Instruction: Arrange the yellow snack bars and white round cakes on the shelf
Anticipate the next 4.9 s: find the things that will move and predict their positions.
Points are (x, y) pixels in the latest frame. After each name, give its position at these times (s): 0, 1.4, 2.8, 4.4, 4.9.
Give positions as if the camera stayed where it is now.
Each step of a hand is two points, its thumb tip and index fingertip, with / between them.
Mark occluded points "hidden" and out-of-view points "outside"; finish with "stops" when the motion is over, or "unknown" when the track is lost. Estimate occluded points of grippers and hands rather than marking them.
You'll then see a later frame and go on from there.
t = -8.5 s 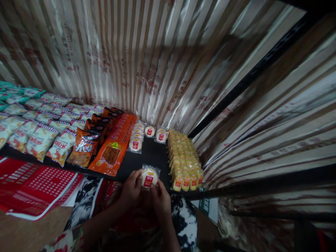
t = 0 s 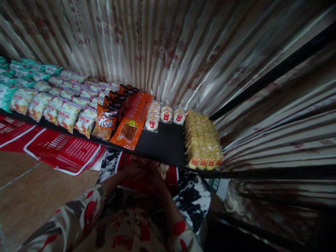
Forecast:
white round cake in clear wrapper: hidden (150, 173) (164, 149) (177, 133) (180, 126)
right hand: (146, 173)/(145, 167) (158, 168)/(157, 169) (169, 151)/(168, 148) (177, 138)/(184, 134) (177, 134)/(186, 128)

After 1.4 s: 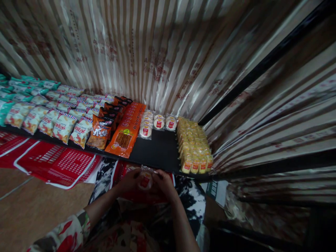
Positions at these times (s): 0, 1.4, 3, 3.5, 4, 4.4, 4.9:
white round cake in clear wrapper: (145, 180) (157, 155) (169, 139) (172, 132) (173, 128) stops
left hand: (144, 176)/(146, 174) (152, 153)/(153, 150) (164, 140)/(164, 135) (168, 132)/(168, 131) (170, 130)/(169, 127) (169, 132)/(169, 128) (167, 133)/(169, 128)
right hand: (153, 174)/(152, 176) (162, 156)/(161, 154) (169, 144)/(176, 140) (170, 140)/(178, 134) unknown

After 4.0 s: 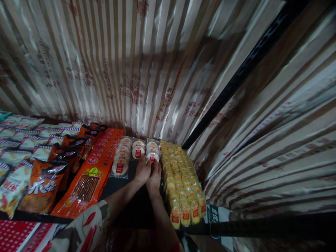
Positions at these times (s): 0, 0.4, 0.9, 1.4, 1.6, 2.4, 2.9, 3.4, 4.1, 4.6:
left hand: (149, 161)/(148, 157) (148, 163)/(149, 157) (147, 164)/(149, 156) (155, 172)/(161, 162) (152, 168)/(159, 159) (153, 149)/(152, 143) (154, 148)/(152, 142) (150, 150)/(148, 142) (140, 175)/(145, 167) (141, 225)/(143, 203)

